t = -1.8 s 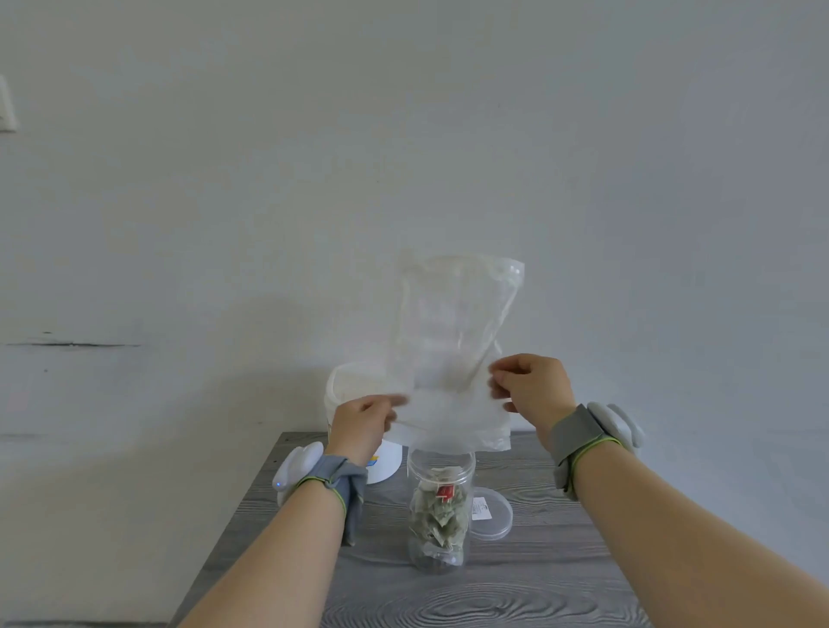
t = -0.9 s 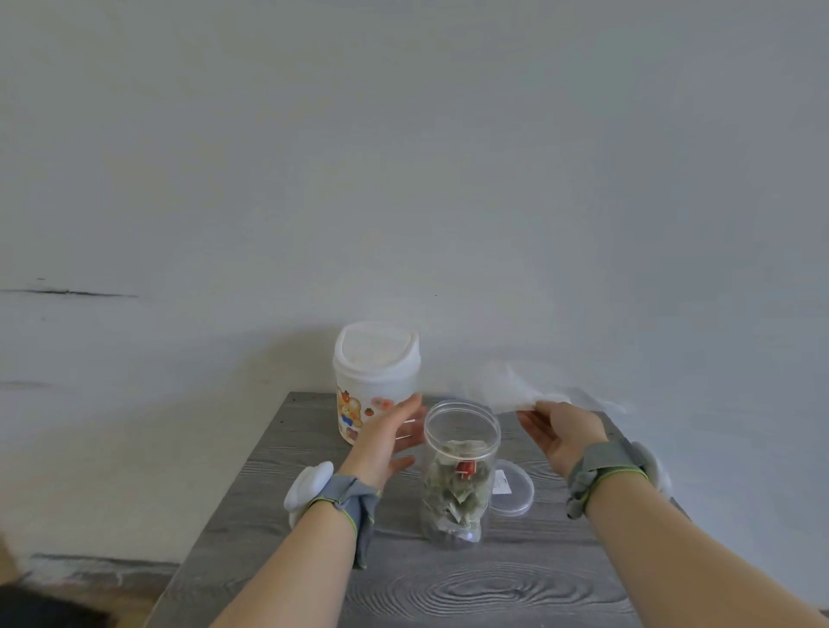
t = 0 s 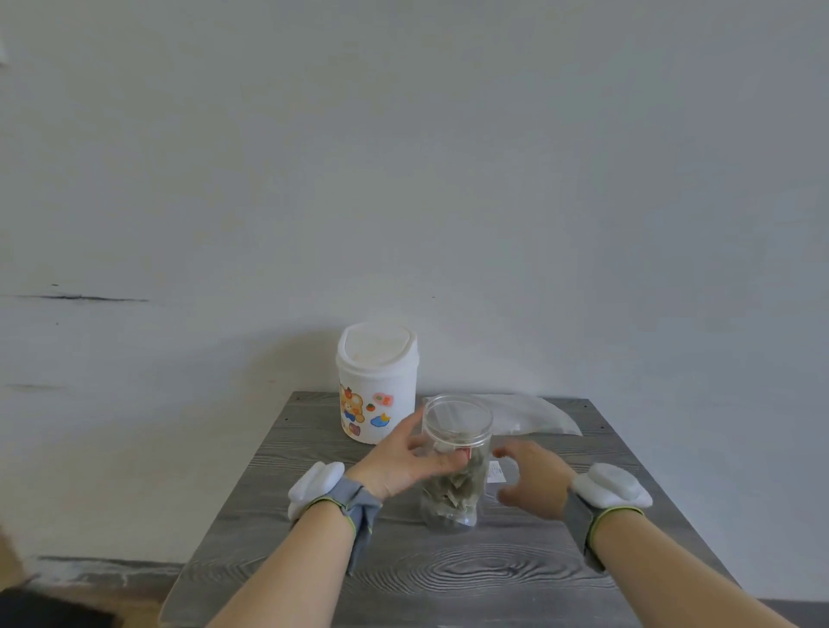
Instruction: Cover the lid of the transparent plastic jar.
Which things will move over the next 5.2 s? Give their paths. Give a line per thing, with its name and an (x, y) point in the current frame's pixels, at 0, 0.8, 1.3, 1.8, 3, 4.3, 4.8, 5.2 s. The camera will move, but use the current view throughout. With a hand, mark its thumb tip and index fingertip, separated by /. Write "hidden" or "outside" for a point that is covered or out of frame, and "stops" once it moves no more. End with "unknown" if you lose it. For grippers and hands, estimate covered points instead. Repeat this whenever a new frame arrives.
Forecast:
transparent plastic jar with tea bags: (455, 467) (457, 463) (454, 471) (454, 490) (463, 503) (463, 500) (463, 512) (475, 487)
clear round jar lid: (499, 475) (503, 492) (510, 398) (453, 427) (447, 440) (456, 434) (457, 446) (477, 423)
left hand: (474, 462)/(443, 411) (480, 498)/(444, 436) (480, 489)/(448, 444) (476, 519)/(445, 440) (469, 530)/(463, 462) (470, 534)/(461, 456) (449, 545)/(466, 504) (484, 517)/(496, 454)
right hand: (496, 490)/(492, 446) (483, 512)/(500, 477) (489, 401)/(508, 375) (447, 453)/(432, 390) (445, 492)/(412, 425) (437, 469)/(437, 402) (488, 485)/(414, 424) (458, 462)/(448, 393)

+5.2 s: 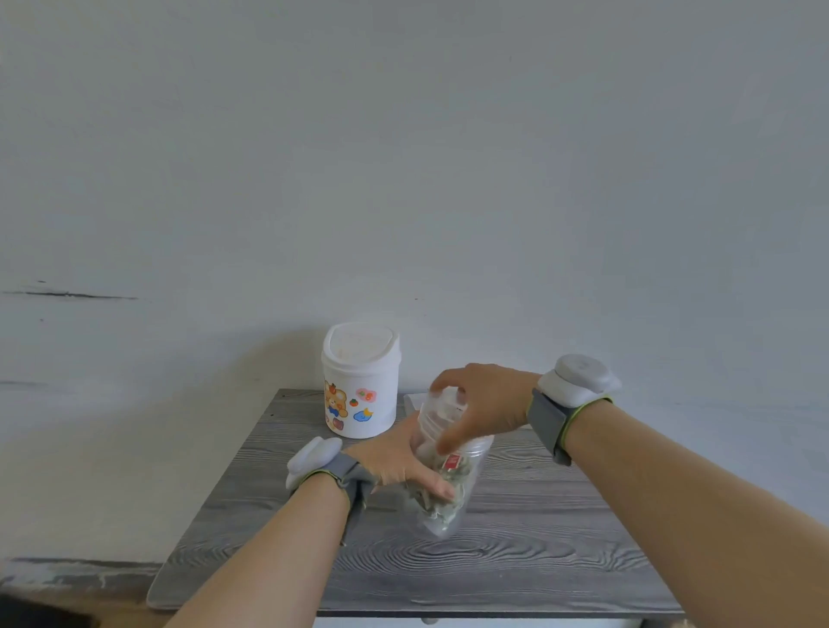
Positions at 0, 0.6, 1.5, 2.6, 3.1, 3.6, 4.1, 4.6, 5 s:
transparent plastic jar with tea bags: (449, 475) (465, 460) (452, 476) (437, 455) (439, 450) (444, 467) (450, 464) (412, 410) (438, 372)
clear round jar lid: (449, 412) (479, 411) (471, 424) (454, 403) (448, 388) (447, 398) (456, 390) (411, 362) (441, 341)
left hand: (455, 499)/(468, 442) (479, 476)/(459, 409) (463, 497)/(455, 433) (453, 474)/(441, 405) (476, 454)/(450, 400) (467, 465)/(474, 430) (497, 446)/(457, 385) (439, 408)/(398, 369) (461, 372)/(420, 341)
right hand: (431, 447)/(425, 387) (433, 400)/(489, 411) (430, 433)/(474, 421) (427, 441)/(442, 379) (424, 405)/(463, 378) (429, 387)/(427, 376) (435, 373)/(447, 374) (478, 420)/(481, 399) (469, 442)/(471, 400)

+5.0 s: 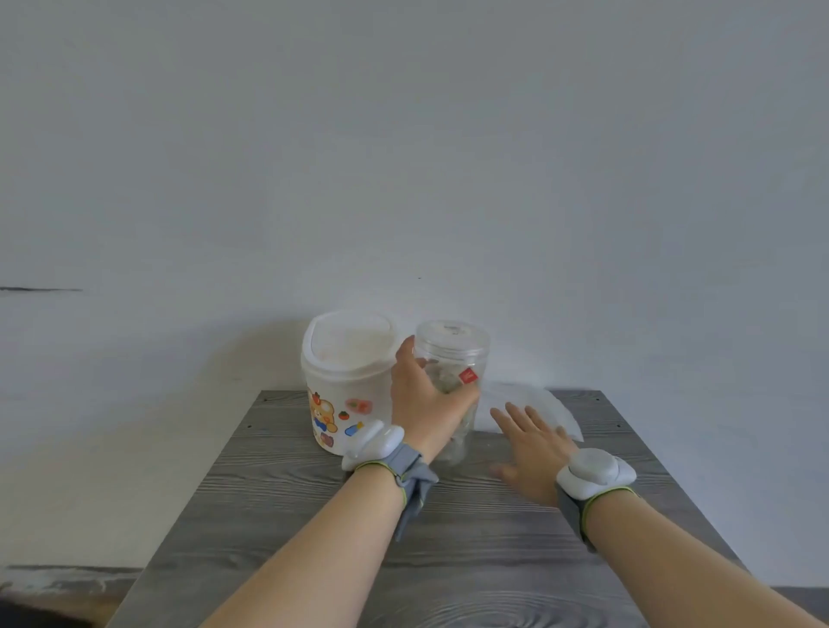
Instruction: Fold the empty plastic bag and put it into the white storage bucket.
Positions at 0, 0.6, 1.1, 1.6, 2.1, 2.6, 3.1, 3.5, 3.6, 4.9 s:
translucent plastic bag: (521, 405) (538, 415) (548, 417) (560, 454) (502, 505) (473, 584) (489, 584) (468, 603) (480, 599) (521, 509)
transparent plastic jar with tea bags: (449, 394) (460, 356) (447, 357) (437, 380) stops
clear round jar lid: (452, 337) (455, 334) (438, 329) stops
left hand: (481, 378)/(424, 335) (486, 369)/(426, 344) (470, 369)/(408, 366) (454, 407)/(439, 417) (437, 426)/(439, 417) (364, 379)/(352, 347) (414, 491)/(410, 355) (417, 496)/(413, 409) (430, 471)/(422, 439) (390, 442)/(419, 429)
right hand: (492, 461)/(492, 403) (501, 457)/(517, 437) (518, 462)/(530, 464) (554, 468)/(554, 471) (470, 466)/(482, 463) (487, 473)/(502, 341) (535, 455)/(528, 343) (542, 497)/(506, 410) (551, 479)/(516, 463) (577, 458)/(554, 437)

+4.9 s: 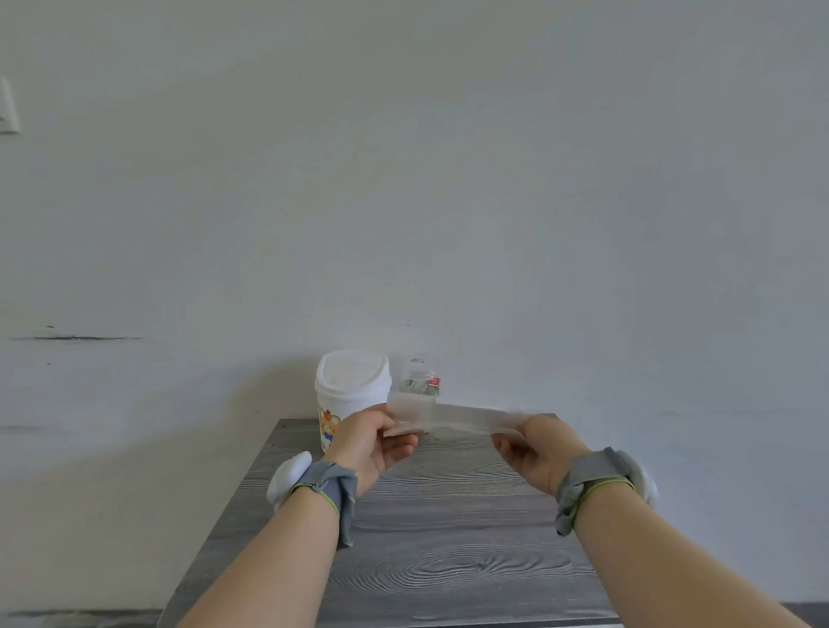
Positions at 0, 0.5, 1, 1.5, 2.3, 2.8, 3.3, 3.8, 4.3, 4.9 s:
translucent plastic bag: (456, 418) (448, 419) (462, 422) (442, 434) (468, 441) (467, 424) (483, 393) (437, 389) (404, 415) hidden
white swing-top bucket with cartoon stickers: (351, 396) (351, 396) (351, 396) (351, 396) (356, 394) (366, 412) (409, 455) stops
left hand: (390, 427)/(409, 417) (434, 441)/(418, 400) (438, 441)/(446, 419) (425, 434)/(415, 412) (368, 399)/(367, 380) (379, 410)/(388, 383) (417, 386)/(422, 379) (388, 413)/(381, 374) (372, 398)/(379, 364) (376, 408)/(376, 368)
right hand: (512, 434)/(497, 422) (476, 410)/(472, 411) (476, 442)/(453, 426) (462, 416)/(448, 437) (482, 445)/(478, 441) (480, 425)/(483, 427) (500, 390)/(504, 389) (453, 372)/(449, 360) (427, 392)/(399, 386) (382, 431)/(392, 446)

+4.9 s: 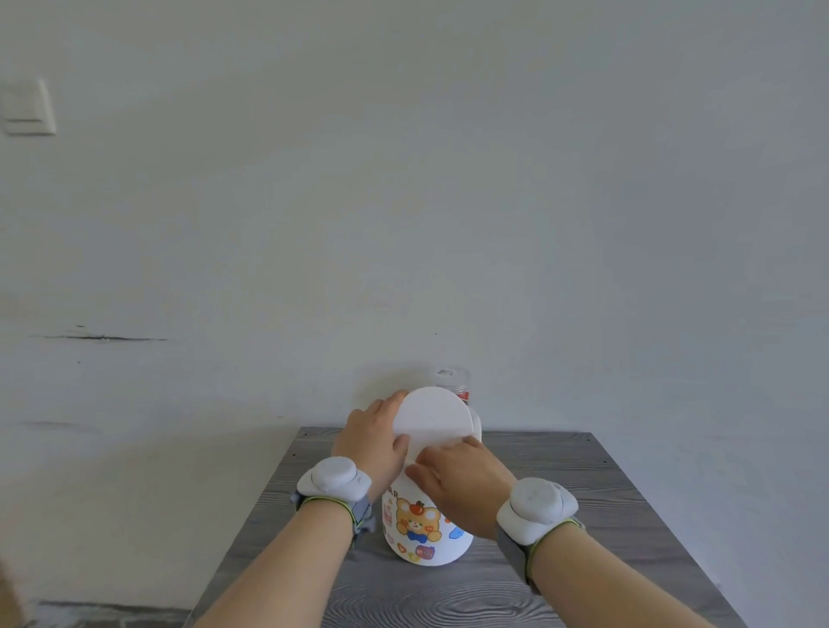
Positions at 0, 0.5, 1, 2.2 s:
clear round jar lid: (449, 375) (449, 375) (449, 375) (484, 373)
white swing-top bucket with cartoon stickers: (431, 482) (429, 483) (427, 474) (395, 401)
left hand: (403, 426)/(404, 383) (419, 435)/(402, 382) (455, 487)/(419, 400) (419, 411)/(393, 353)
right hand: (411, 455)/(421, 470) (452, 444)/(458, 402) (473, 438)/(466, 436) (481, 391)/(479, 367)

